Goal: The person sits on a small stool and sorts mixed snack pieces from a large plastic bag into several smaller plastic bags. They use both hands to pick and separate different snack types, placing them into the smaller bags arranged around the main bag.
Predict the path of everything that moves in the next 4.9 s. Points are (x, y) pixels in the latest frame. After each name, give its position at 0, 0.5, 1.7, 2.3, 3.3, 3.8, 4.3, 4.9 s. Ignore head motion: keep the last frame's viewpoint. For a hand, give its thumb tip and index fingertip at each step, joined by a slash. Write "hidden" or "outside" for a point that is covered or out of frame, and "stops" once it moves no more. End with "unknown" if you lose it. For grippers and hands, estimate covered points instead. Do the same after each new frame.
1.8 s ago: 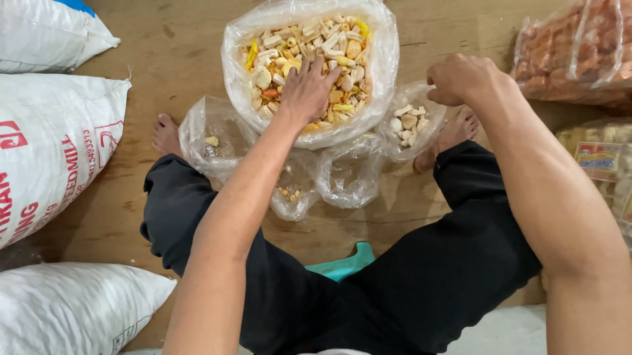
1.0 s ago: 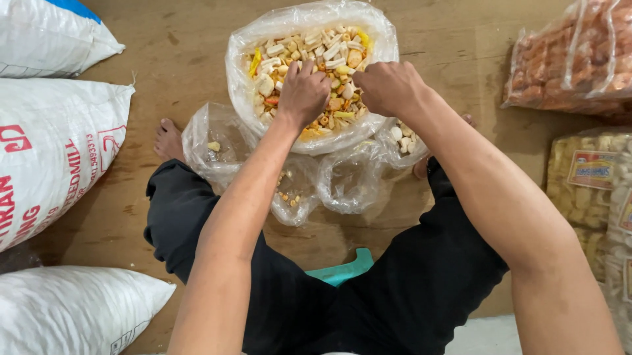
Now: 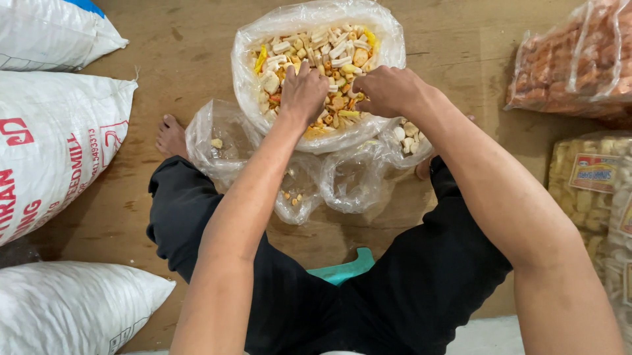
round pale yellow chip: (299, 73) (299, 73) (299, 73) (299, 73) (299, 73) (308, 74) (305, 69) (316, 84)
left hand: (316, 93)/(311, 99) (363, 90)/(355, 86) (372, 101)/(364, 86) (321, 106)/(329, 114) (293, 102)/(297, 116) (304, 105)/(302, 110) (292, 100)/(300, 97) (315, 88)/(309, 87)
right hand: (356, 107)/(357, 91) (373, 85)/(377, 83) (380, 87)/(380, 83) (427, 73)/(420, 79) (360, 134)/(354, 127) (355, 124)/(351, 118) (345, 107)/(339, 106) (344, 95)/(347, 102)

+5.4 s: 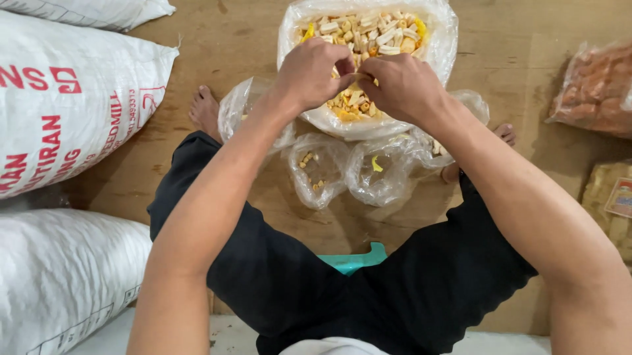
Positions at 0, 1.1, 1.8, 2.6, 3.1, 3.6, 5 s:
small clear plastic bag of yellow chips: (243, 108) (250, 108) (260, 109) (252, 103) stops
round pale yellow chip: (355, 76) (238, 117) (238, 117) hidden hidden hidden hidden
thin yellow chip: hidden hidden hidden hidden (336, 76) (362, 68) hidden
left hand: (358, 80)/(351, 75) (230, 139)/(205, 80) (251, 119)/(223, 73) (277, 107)/(279, 65) (333, 76)/(321, 91) (277, 78)/(268, 84) (284, 101)/(277, 97)
right hand: (362, 77)/(372, 82) (250, 141)/(254, 119) (262, 147)/(267, 132) (351, 70)/(350, 68) (345, 86)/(338, 72) (378, 71)/(379, 63) (347, 87)/(350, 76)

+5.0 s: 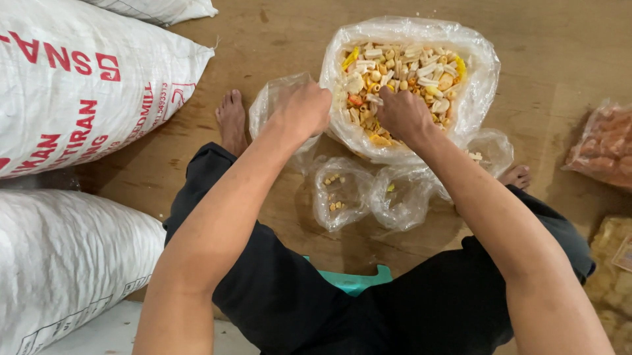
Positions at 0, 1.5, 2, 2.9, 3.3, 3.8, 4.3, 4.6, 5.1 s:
white ridged snack stick: hidden (436, 125) (480, 133) hidden hidden hidden hidden hidden hidden
white ridged snack stick: hidden hidden hidden hidden hidden hidden hidden (447, 130) (492, 158)
left hand: (324, 119)/(316, 114) (434, 134)/(433, 127) (414, 128)/(413, 117) (451, 170)/(409, 171) (451, 166)/(459, 137) (370, 127)/(383, 116) (381, 108)/(403, 105) (440, 131)/(444, 124) (391, 128)/(411, 127)
right hand: (381, 113)/(385, 102) (452, 142)/(448, 116) (483, 134)/(476, 132) (481, 144)/(480, 135) (456, 134)/(456, 118) (516, 159)/(505, 145) (478, 150)/(476, 128) (460, 148)/(451, 121) (501, 162)/(499, 157)

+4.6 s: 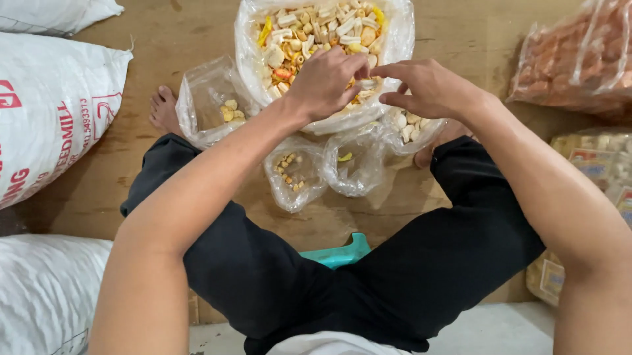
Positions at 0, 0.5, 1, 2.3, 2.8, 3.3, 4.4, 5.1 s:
white ridged snack stick: (367, 84) (423, 103) hidden hidden hidden hidden hidden hidden
flat golden chip: hidden hidden hidden (317, 110) (303, 98) (230, 99) hidden hidden
left hand: (362, 87)/(363, 78) (318, 94)/(338, 89) (344, 109)/(342, 106) (213, 107)/(198, 106) (272, 95)/(258, 90) (220, 90)/(218, 93) (256, 96)/(252, 95) (222, 100)/(207, 93)
right hand: (382, 99)/(369, 73) (430, 106)/(430, 101) (407, 79)/(405, 72) (325, 102)/(335, 103) (306, 81)/(314, 88) (331, 93)/(328, 93) (333, 93)/(336, 100) (326, 100)/(321, 80)

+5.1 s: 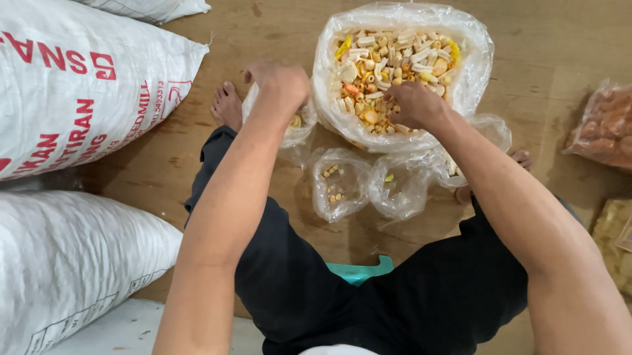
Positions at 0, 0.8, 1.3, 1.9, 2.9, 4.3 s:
left hand: (299, 103)/(285, 95) (328, 101)/(320, 99) (330, 90)/(331, 98) (357, 83)/(348, 82) (297, 100)/(285, 101) (347, 106)/(344, 104)
right hand: (390, 119)/(387, 100) (386, 106)/(391, 117) (390, 116)/(378, 116) (367, 88)/(364, 87) (360, 104)/(355, 98) (484, 146)/(483, 144)

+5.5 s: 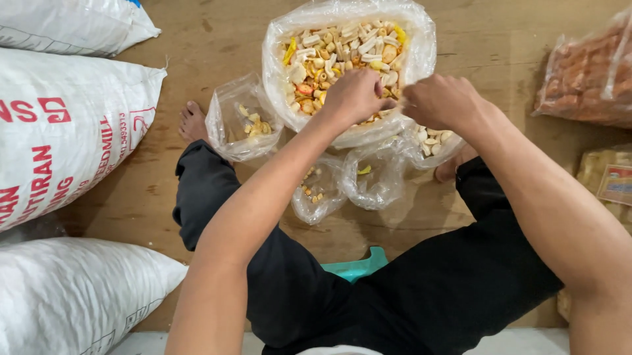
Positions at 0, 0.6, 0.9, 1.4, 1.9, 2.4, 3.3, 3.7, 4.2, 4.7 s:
left hand: (389, 110)/(377, 105) (374, 110)/(369, 104) (406, 87)/(394, 89) (339, 106)/(346, 118) (399, 99)/(383, 107) (387, 105)/(387, 108) (383, 91)/(381, 111) (379, 93)/(375, 103) (397, 97)/(393, 96) (321, 130)/(312, 134)
right hand: (403, 110)/(412, 106) (414, 107)/(415, 94) (391, 94)/(397, 78) (454, 113)/(453, 94) (390, 110)/(389, 81) (442, 116)/(439, 106) (419, 98)/(418, 88) (418, 97)/(418, 88) (399, 99)/(404, 95) (446, 114)/(449, 104)

